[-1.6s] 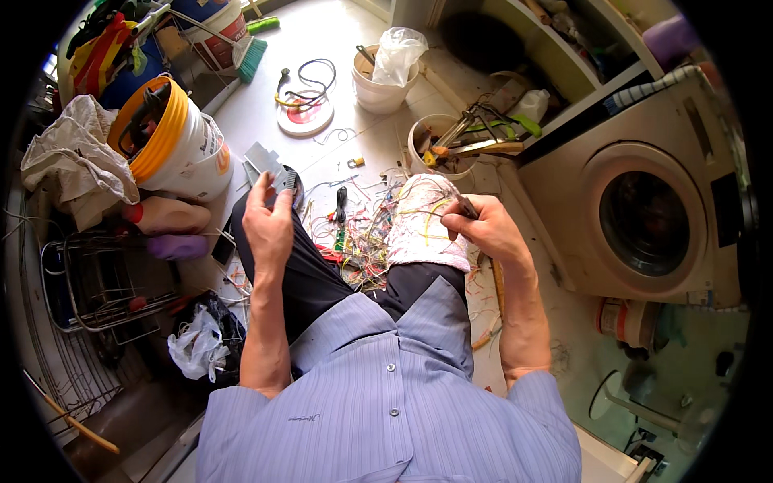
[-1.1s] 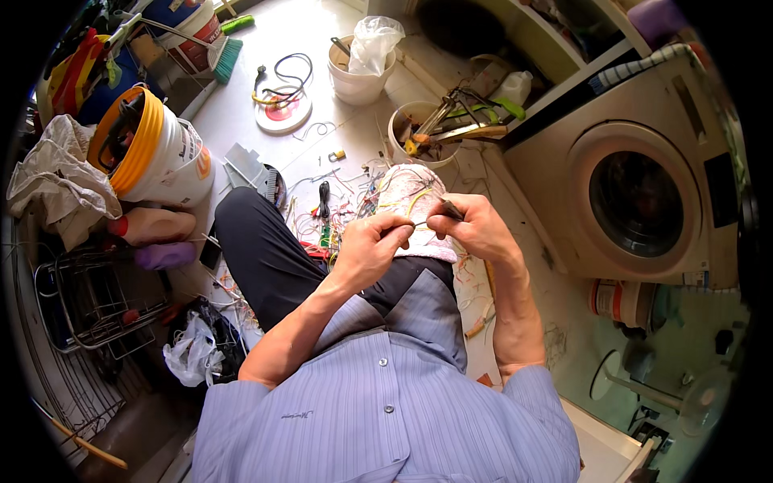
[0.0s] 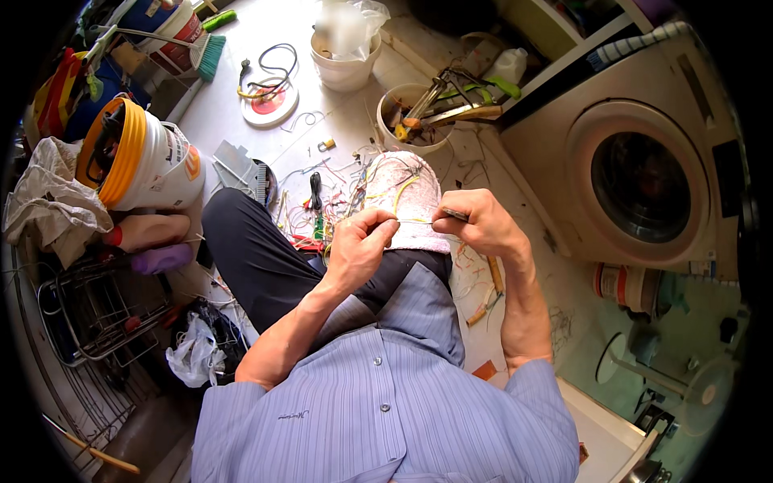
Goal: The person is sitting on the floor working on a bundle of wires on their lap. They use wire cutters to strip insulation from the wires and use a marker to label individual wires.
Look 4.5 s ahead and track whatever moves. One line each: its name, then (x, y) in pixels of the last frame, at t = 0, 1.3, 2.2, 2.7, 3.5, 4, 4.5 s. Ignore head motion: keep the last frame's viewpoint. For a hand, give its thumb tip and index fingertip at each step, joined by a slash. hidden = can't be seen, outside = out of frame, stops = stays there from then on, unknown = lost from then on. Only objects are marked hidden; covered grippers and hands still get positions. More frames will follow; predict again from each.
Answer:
metal utility knife: (455, 215) (447, 233) (549, 207) (449, 201) (402, 201) (492, 192) (640, 304)
thin white wire: (414, 221) (411, 224) (549, 182) (462, 162) (363, 215) (506, 167) (638, 264)
left hand: (395, 224)/(396, 228) (401, 229)/(403, 236) (317, 209)/(318, 216) (284, 201)/(289, 208) (353, 244)/(363, 250) (336, 222)/(338, 194) (325, 180)/(326, 176)
right hand: (439, 226)/(442, 221) (426, 227)/(423, 216) (562, 185)/(560, 184) (447, 168)/(442, 165) (375, 194)/(373, 203) (488, 169)/(476, 171) (660, 288)/(656, 282)

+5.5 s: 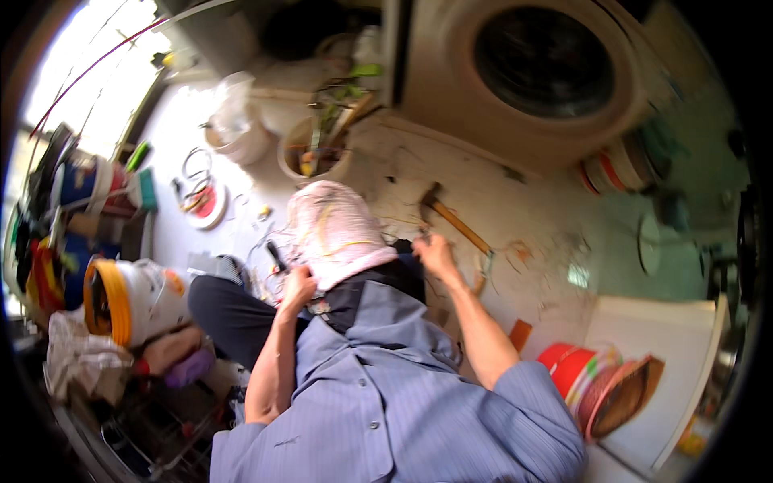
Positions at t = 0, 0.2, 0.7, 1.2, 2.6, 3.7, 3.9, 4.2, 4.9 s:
metal utility knife: (425, 238) (381, 197) (374, 207) (367, 213) (352, 200) (464, 135) (462, 133) (410, 209) (276, 343)
thin blue wire: hidden hidden hidden (320, 161) (338, 203) (335, 262) (221, 303) (188, 208) (142, 128)
left hand: (311, 276)/(312, 276) (322, 267)/(321, 268) (286, 181)/(290, 179) (296, 171)/(296, 168) (333, 230)/(330, 233) (270, 336)/(274, 341) (212, 319)/(219, 324) (176, 217)/(188, 216) (113, 177)/(129, 164)
right hand: (412, 245)/(415, 244) (370, 201)/(377, 189) (369, 213)/(369, 192) (372, 221)/(363, 197) (339, 180)/(333, 188) (452, 110)/(447, 115) (455, 112)/(455, 119) (398, 183)/(391, 192) (285, 332)/(282, 325)

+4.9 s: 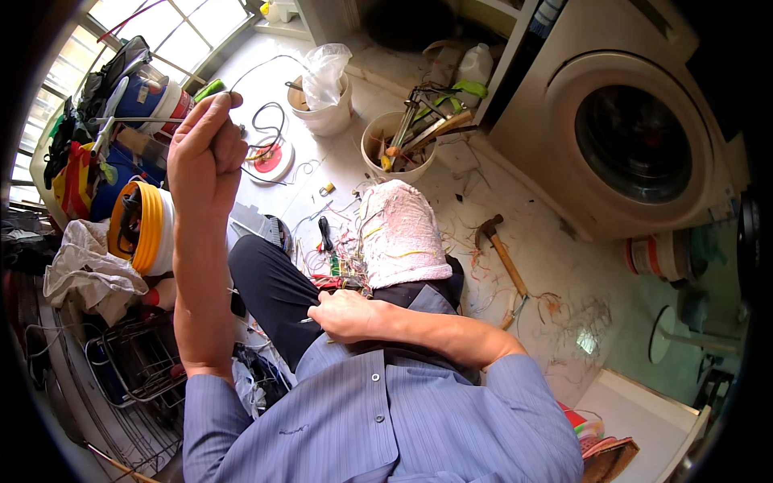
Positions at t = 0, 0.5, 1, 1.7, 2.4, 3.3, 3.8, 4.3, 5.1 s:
metal utility knife: (314, 319) (331, 307) (390, 254) (403, 215) (415, 198) (407, 203) stops
thin blue wire: (268, 60) (353, 127) (399, 169) (396, 197) (401, 194) (394, 200) (388, 208) (384, 218) (346, 232)
left hand: (215, 99)/(238, 92) (271, 107)/(287, 109) (377, 191)/(378, 195) (381, 220)/(379, 222) (386, 211)/(384, 212) (382, 219)/(384, 226) (378, 235)/(380, 241) (366, 255)/(369, 262) (292, 263)/(296, 269)
right hand: (327, 310)/(325, 303) (342, 304)/(346, 301) (398, 264)/(399, 263) (404, 218)/(402, 205) (413, 204)/(410, 192) (404, 209)/(402, 199) stops

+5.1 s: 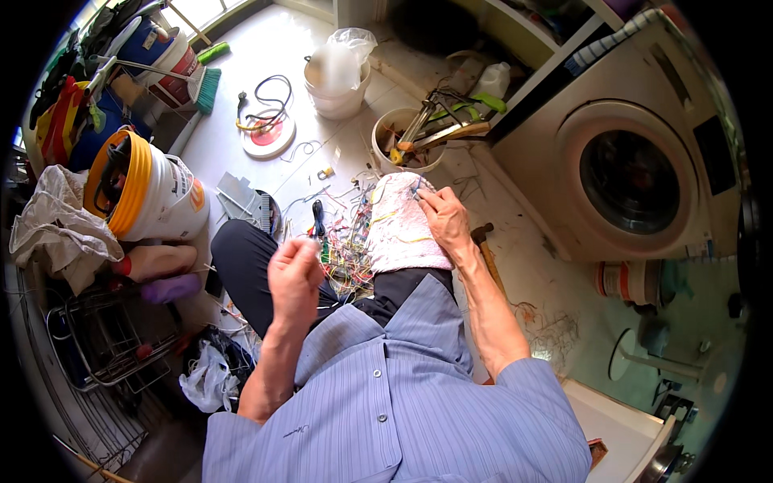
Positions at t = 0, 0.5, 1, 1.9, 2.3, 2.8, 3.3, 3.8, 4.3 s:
metal utility knife: (422, 197) (417, 201) (423, 196) (439, 213) (465, 207) (436, 194) (423, 204) stops
thin blue wire: (368, 219) (397, 172) (416, 175) (432, 199) (438, 216) (431, 182) (415, 195) (413, 199) (395, 225)
left hand: (314, 242)/(317, 250) (389, 176)/(385, 175) (406, 176)/(402, 174) (404, 247)/(402, 250) (357, 227)/(362, 217) (399, 233)/(401, 237) (394, 214)/(392, 218) (393, 224)/(391, 227) (357, 269)/(357, 273)
right hand: (423, 204)/(422, 192) (418, 208)/(416, 197) (419, 210)/(414, 200) (423, 216)/(426, 224) (448, 203)/(447, 207) (420, 197)/(418, 202) (423, 208)/(423, 196) stops

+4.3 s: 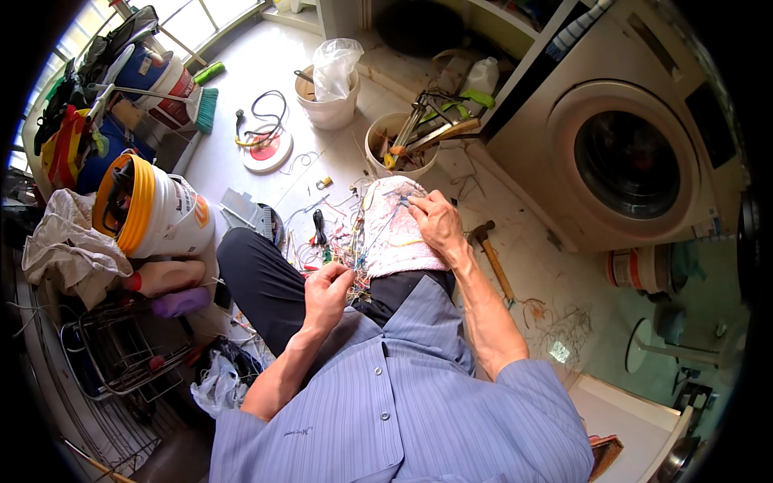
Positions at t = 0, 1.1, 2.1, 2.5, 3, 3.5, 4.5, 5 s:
metal utility knife: (413, 206) (411, 215) (410, 217) (412, 213) (446, 223) (395, 188) (401, 219) (400, 218)
thin blue wire: (385, 229) (410, 196) (385, 229) (373, 250) (352, 227) (333, 243) (373, 230) (373, 237)
left hand: (349, 274)/(350, 278) (391, 220)/(387, 222) (367, 260)/(367, 265) (345, 282)/(346, 290) (344, 242)/(347, 250) (328, 237)/(336, 227) (369, 230)/(372, 235) (367, 234)/(371, 239)
right hand: (414, 209)/(413, 199) (413, 221)/(411, 210) (412, 222)/(411, 211) (415, 219)/(414, 206) (432, 226)/(435, 218) (394, 193)/(396, 191) (386, 224)/(386, 228) (380, 222)/(382, 232)

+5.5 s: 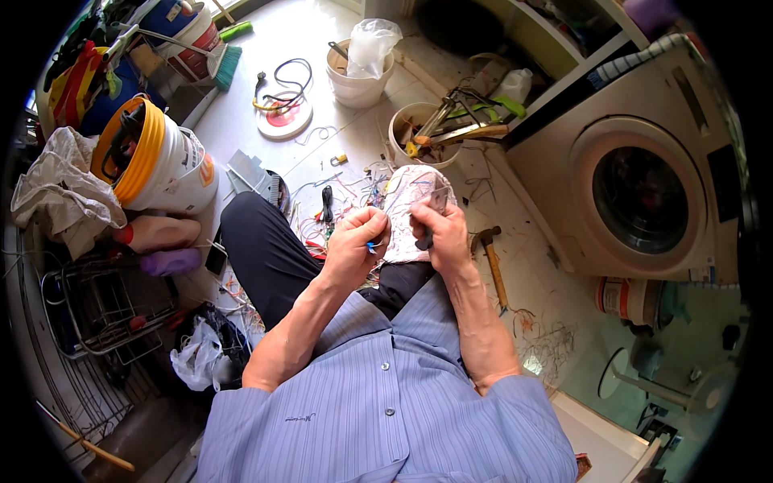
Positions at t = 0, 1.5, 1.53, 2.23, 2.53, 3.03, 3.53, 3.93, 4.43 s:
metal utility knife: (432, 215) (418, 234) (418, 234) (442, 209) (393, 227) (383, 237) (396, 241) (409, 250) (457, 245)
thin blue wire: (378, 239) (384, 233) (383, 233) (351, 227) (355, 234) (357, 245) (367, 254) (368, 257) (353, 251)
left hand: (380, 214)/(383, 226) (380, 226)/(379, 229) (380, 225)/(379, 228) (347, 211)/(358, 220) (349, 216)/(357, 226) (358, 226)/(360, 239) (370, 233)/(371, 249) (368, 235)/(370, 250) (333, 236)/(337, 261)
right hand: (418, 205)/(417, 211) (399, 243)/(399, 252) (398, 244)/(398, 253) (418, 210)/(420, 197) (376, 230)/(374, 220) (378, 241)/(377, 234) (394, 245)/(393, 232) (401, 254)/(397, 242) (442, 242)/(439, 239)

